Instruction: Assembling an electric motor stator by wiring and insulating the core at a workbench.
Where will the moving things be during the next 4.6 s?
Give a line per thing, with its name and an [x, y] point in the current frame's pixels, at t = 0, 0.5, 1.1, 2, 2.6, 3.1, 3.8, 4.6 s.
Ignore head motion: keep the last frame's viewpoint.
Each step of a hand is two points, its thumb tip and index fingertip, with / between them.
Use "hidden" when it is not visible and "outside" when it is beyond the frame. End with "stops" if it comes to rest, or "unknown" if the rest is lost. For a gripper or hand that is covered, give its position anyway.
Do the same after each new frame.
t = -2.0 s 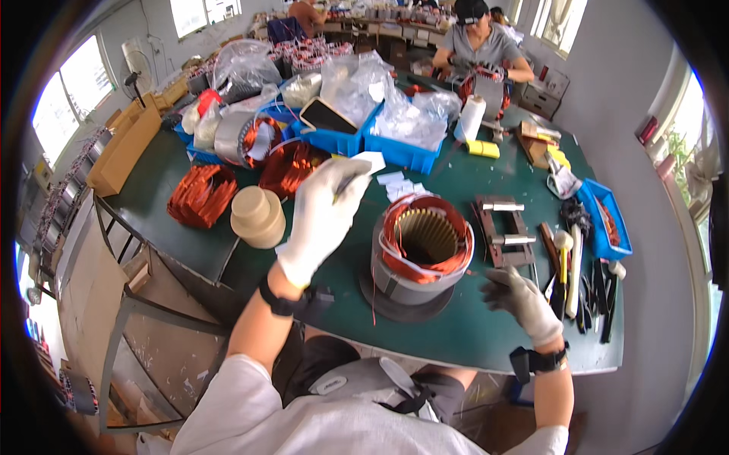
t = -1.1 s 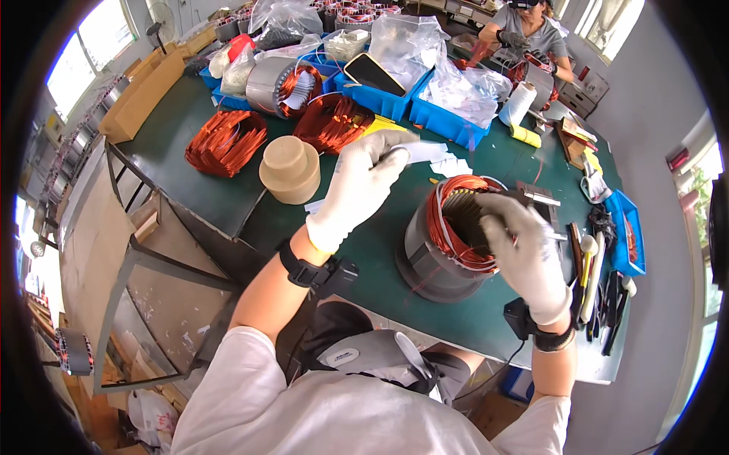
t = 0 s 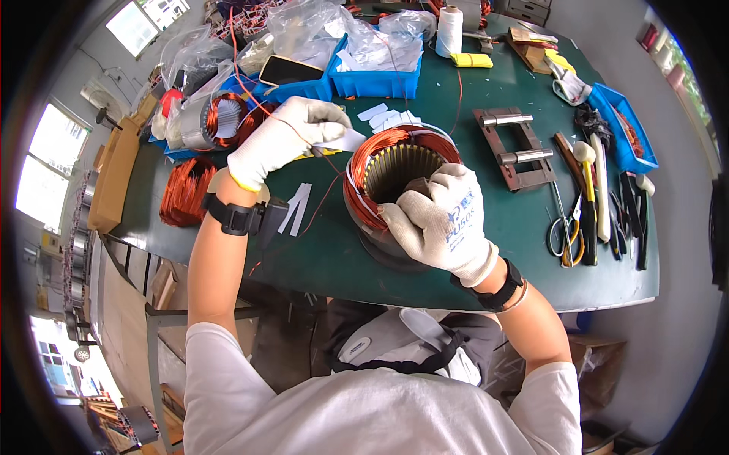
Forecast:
flat dark brown hand tool: [417, 185] [413, 190] [417, 195] [451, 121] [449, 122] [449, 119] [448, 117] [433, 93]
left hand: [341, 126]/[345, 125] [363, 133]/[362, 131] [364, 129]/[362, 129] [376, 130]/[368, 131] [371, 135]/[370, 133] [374, 128]/[368, 131] [384, 130]/[372, 130] [386, 142]/[376, 133]
right hand: [387, 215]/[407, 216] [382, 219]/[410, 220] [386, 222]/[416, 223] [436, 160]/[412, 130] [439, 162]/[413, 127] [433, 155]/[409, 126] [432, 153]/[409, 127] [416, 124]/[406, 124]

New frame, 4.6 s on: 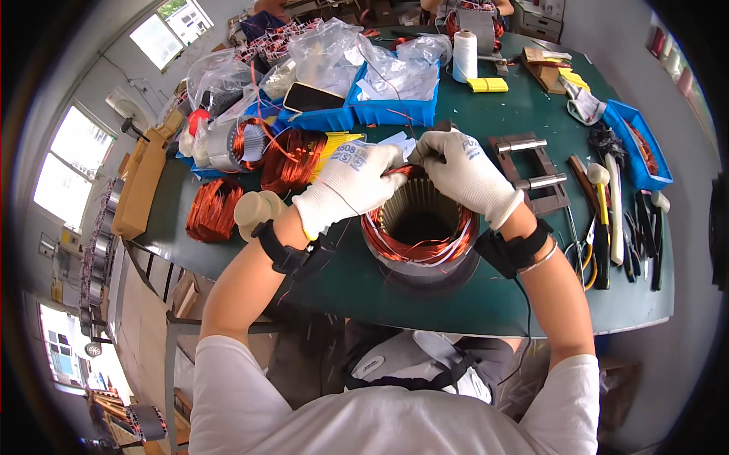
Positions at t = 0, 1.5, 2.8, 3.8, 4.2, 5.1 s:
grey motor stator with copper windings: [419, 224] [419, 228] [430, 226] [437, 214] [435, 216] [435, 210]
left hand: [402, 176]/[392, 167] [455, 99]/[460, 91] [434, 169]/[445, 164] [419, 280]/[378, 212] [427, 224]/[412, 171] [458, 279]/[439, 228]
right hand: [429, 158]/[420, 159] [552, 276]/[544, 266] [472, 168]/[472, 170] [451, 169]/[448, 161] [591, 131]/[577, 112] [679, 325]/[651, 233]

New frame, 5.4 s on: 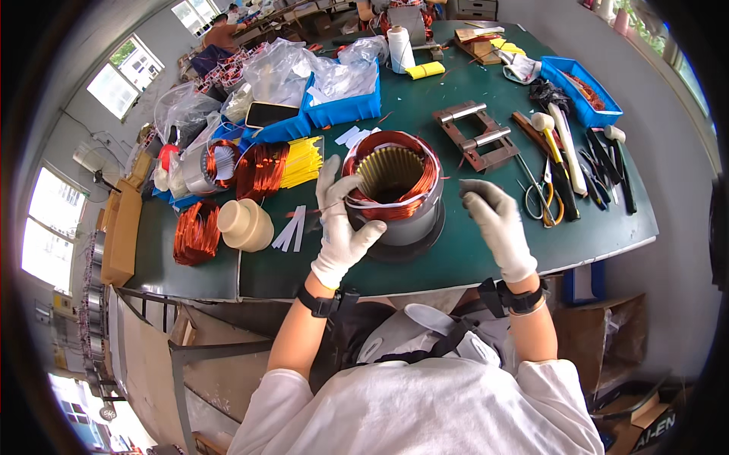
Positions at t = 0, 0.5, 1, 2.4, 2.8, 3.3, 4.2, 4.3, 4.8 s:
grey motor stator with copper windings: [394, 185] [388, 192] [380, 192] stops
flat dark brown hand tool: hidden [462, 240] [460, 223] [422, 123] hidden hidden hidden hidden hidden
left hand: [390, 224]/[358, 179] [370, 228]/[374, 214] [320, 186]/[336, 172] [290, 139]/[306, 130] [180, 113]/[201, 98] [160, 217]/[163, 209] [169, 140]/[178, 127] [151, 161]/[157, 147] [405, 140]/[410, 121]
right hand: [471, 198]/[463, 186] [442, 263]/[433, 247] [444, 246]/[435, 231] [419, 134]/[420, 126] [420, 28]/[404, 43] [558, 85]/[553, 67] [564, 15]/[543, 7] [594, 22]/[574, 10] [432, 71]/[420, 76]

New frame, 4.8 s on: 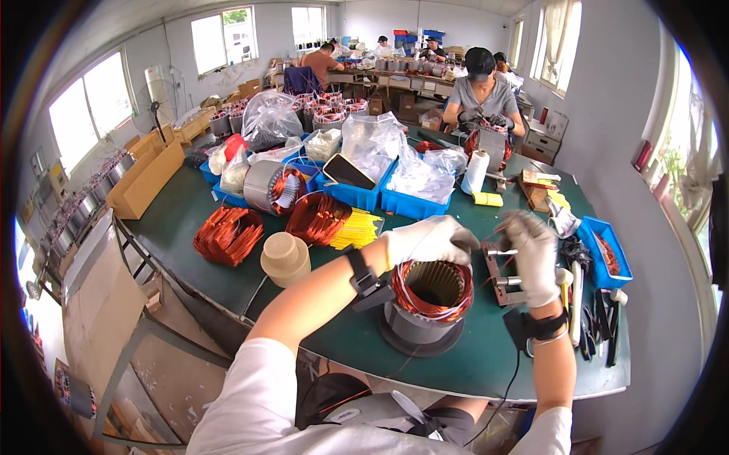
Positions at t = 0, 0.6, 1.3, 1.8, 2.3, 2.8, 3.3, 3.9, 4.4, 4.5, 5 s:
left hand: [467, 263]/[474, 248] [370, 92]/[383, 89] [437, 152]/[434, 136] [438, 179]/[432, 176] [428, 174]/[428, 174] [443, 163]/[445, 163] [438, 169]/[439, 172] [430, 175]/[427, 173] [429, 171]/[428, 167] [429, 171]/[428, 167] [434, 142]/[432, 143]
right hand: [512, 219]/[501, 219] [555, 310]/[547, 305] [486, 364]/[487, 358] stops

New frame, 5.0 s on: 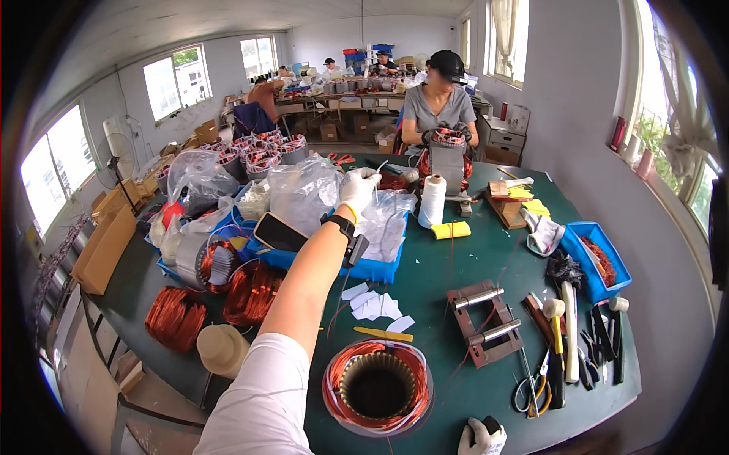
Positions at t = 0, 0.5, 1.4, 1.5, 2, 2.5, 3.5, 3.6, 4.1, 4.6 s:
flat dark brown hand tool: [491, 425] [493, 415] hidden hidden hidden hidden [296, 298] [301, 306] [351, 326] hidden
thin white insulating sleeve: hidden hidden hidden hidden hidden hidden [332, 350] [329, 347] [313, 331] [318, 351]
thin white insulating sleeve: hidden hidden [411, 446] [330, 436] [297, 279] [278, 304] [286, 327] [308, 343] [355, 348] [481, 383]
left hand: [377, 176]/[376, 178] [183, 230]/[200, 223] [319, 346]/[322, 324] [342, 341]/[348, 326] [240, 322]/[256, 307] [283, 351]/[297, 341] [323, 360]/[335, 349] [324, 360]/[334, 346] [324, 345]/[332, 339] [303, 362]/[299, 349]
right hand: [473, 427]/[474, 423] [475, 424]/[474, 418] outside/[382, 445] [324, 445]/[324, 434] [294, 301]/[296, 293] [253, 339]/[260, 302] [282, 342]/[282, 328] [297, 350]/[297, 338] [350, 366]/[349, 357] [488, 380]/[479, 366]

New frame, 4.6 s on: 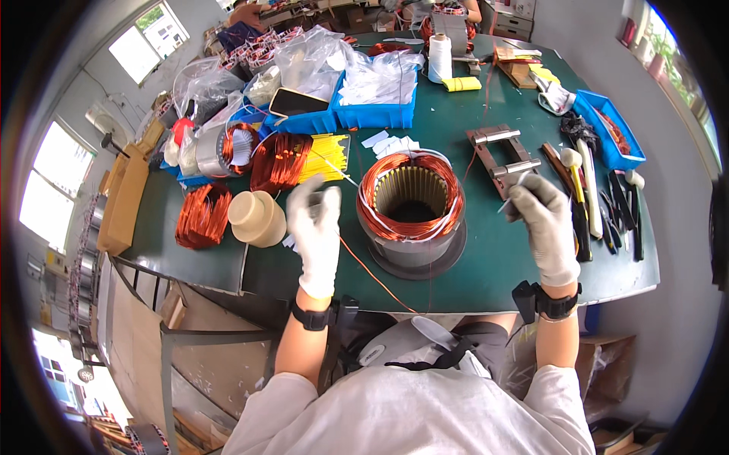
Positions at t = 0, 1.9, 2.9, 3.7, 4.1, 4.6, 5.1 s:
thin white insulating sleeve: [513, 193] outside outside [386, 33] [414, 56] [377, 110] hidden
left hand: [334, 192]/[329, 181] [360, 74]/[378, 62] [382, 83]/[396, 64] [369, 125]/[403, 122] [388, 125]/[411, 119] [379, 173]/[389, 174] [372, 145]/[367, 126]
right hand: [518, 187]/[508, 177] outside [385, 15]/[395, 19] [374, 53]/[381, 60] [386, 98]/[410, 98] [368, 128]/[383, 125] [348, 100]/[358, 105]

